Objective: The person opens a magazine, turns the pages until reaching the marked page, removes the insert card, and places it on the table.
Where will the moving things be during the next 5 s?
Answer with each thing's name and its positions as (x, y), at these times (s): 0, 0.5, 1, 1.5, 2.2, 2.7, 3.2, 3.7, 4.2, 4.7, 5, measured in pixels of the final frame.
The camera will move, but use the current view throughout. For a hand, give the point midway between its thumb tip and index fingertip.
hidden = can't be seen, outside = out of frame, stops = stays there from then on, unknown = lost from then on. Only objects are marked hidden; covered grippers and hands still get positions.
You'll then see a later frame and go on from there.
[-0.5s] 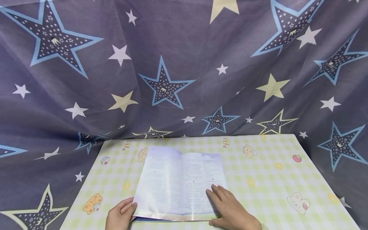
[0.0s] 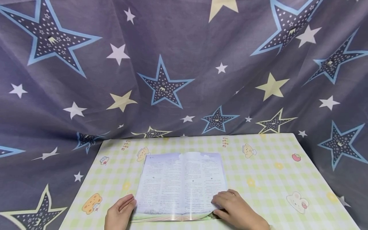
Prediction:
left hand: (131, 196) (145, 190) (164, 185) (184, 188) (161, 191) (141, 198) (137, 199) (134, 195) (142, 191) (168, 186) (180, 183)
right hand: (207, 205) (216, 194) (208, 194) (196, 201) (199, 201) (197, 207) (198, 208) (207, 206) (215, 195) (210, 191) (202, 194)

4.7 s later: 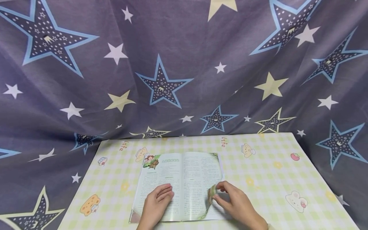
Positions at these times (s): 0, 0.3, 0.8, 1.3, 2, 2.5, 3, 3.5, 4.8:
left hand: (168, 186) (179, 183) (183, 188) (163, 188) (137, 195) (133, 193) (136, 191) (152, 186) (167, 188)
right hand: (209, 191) (201, 194) (195, 196) (198, 197) (197, 206) (199, 208) (211, 203) (214, 193) (194, 198)

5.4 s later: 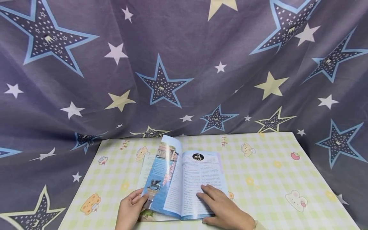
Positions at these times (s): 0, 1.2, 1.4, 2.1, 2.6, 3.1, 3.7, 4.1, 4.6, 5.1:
left hand: (143, 189) (147, 185) (156, 185) (177, 184) (174, 188) (153, 191) (136, 197) (130, 194) (138, 192) (149, 190)
right hand: (194, 205) (213, 190) (212, 187) (192, 194) (194, 193) (198, 194) (194, 202) (193, 205) (194, 206) (203, 208)

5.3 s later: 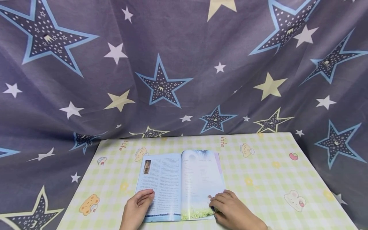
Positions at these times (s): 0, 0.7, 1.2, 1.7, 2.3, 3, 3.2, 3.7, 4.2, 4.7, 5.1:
left hand: (150, 191) (160, 189) (173, 184) (180, 188) (154, 193) (133, 200) (131, 201) (134, 200) (157, 195) (164, 198) (164, 199)
right hand: (206, 208) (209, 186) (193, 189) (189, 191) (202, 181) (204, 178) (204, 178) (204, 177) (200, 175) (199, 174) (197, 175)

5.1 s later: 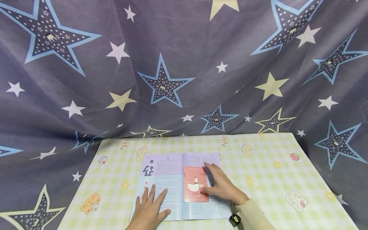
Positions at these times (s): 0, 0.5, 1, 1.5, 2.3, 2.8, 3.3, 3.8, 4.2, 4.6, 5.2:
pink card with goose picture: (196, 184) (196, 183) (196, 183) (196, 185) (198, 187) (211, 184) (239, 176) (249, 172) stops
right hand: (198, 175) (197, 179) (196, 179) (198, 172) (203, 169) (217, 165) (239, 157) (249, 154) (248, 156) (251, 155) (245, 163)

